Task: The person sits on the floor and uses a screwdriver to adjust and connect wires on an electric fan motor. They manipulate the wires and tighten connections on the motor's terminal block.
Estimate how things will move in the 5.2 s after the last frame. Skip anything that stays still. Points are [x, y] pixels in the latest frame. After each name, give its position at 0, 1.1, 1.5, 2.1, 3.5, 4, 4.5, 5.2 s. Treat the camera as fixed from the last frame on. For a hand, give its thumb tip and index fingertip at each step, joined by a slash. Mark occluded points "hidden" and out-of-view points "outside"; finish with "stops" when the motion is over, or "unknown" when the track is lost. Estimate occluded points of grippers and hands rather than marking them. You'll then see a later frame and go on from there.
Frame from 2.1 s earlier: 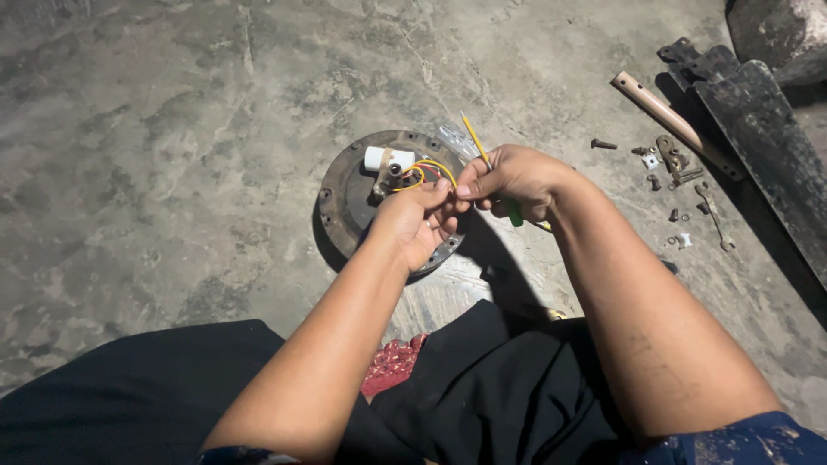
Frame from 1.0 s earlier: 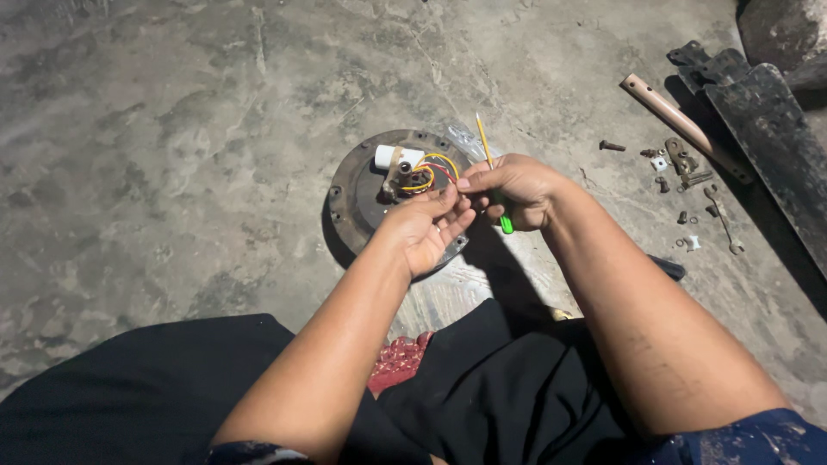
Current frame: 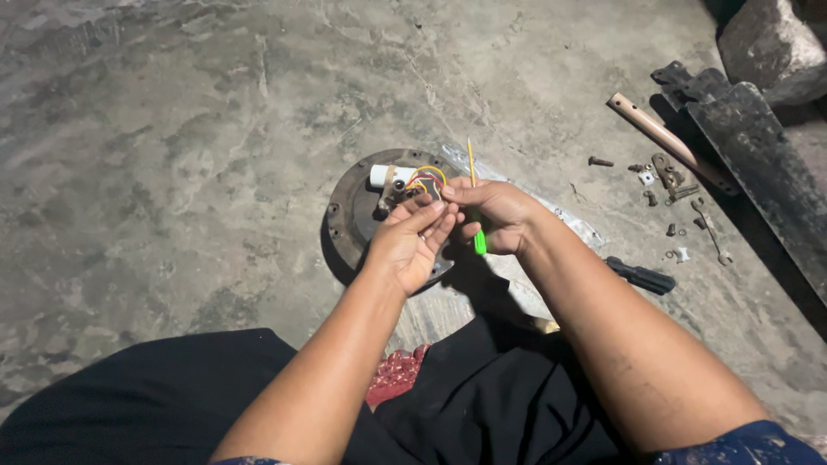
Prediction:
green-handled screwdriver with yellow shaft: [476, 198] [469, 196] [467, 199] [463, 199] [438, 199] [434, 198] [440, 196] [441, 194]
left hand: [435, 204]/[429, 200] [388, 235]/[377, 229] [390, 232]/[388, 190] [388, 219]/[379, 205] [373, 218]/[372, 208] [375, 221]/[376, 210] [382, 219]/[382, 208] [387, 229]/[383, 214]
right hand: [448, 188]/[452, 194] [442, 198]/[445, 204] [439, 200]/[442, 205] [435, 203]/[437, 207] [401, 206]/[397, 205] [401, 209]/[400, 209] [406, 206]/[405, 208] [406, 207]/[408, 209]

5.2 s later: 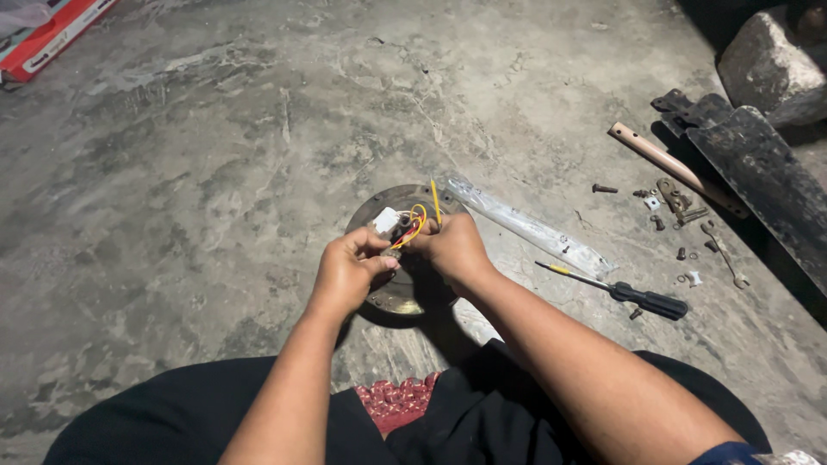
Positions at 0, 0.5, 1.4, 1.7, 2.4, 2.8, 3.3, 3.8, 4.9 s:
left hand: [393, 264]/[388, 251] [397, 258]/[392, 242] [408, 256]/[411, 263] [419, 260]/[394, 250] [409, 258]/[419, 264] [409, 251]/[414, 266] [408, 260]/[402, 261] [375, 250]/[360, 242] [397, 255]/[388, 235]
right hand: [409, 243]/[411, 246] [413, 247]/[421, 248] [417, 244]/[424, 245] [421, 238]/[429, 240] [420, 238]/[412, 246] [421, 236]/[416, 242] stops

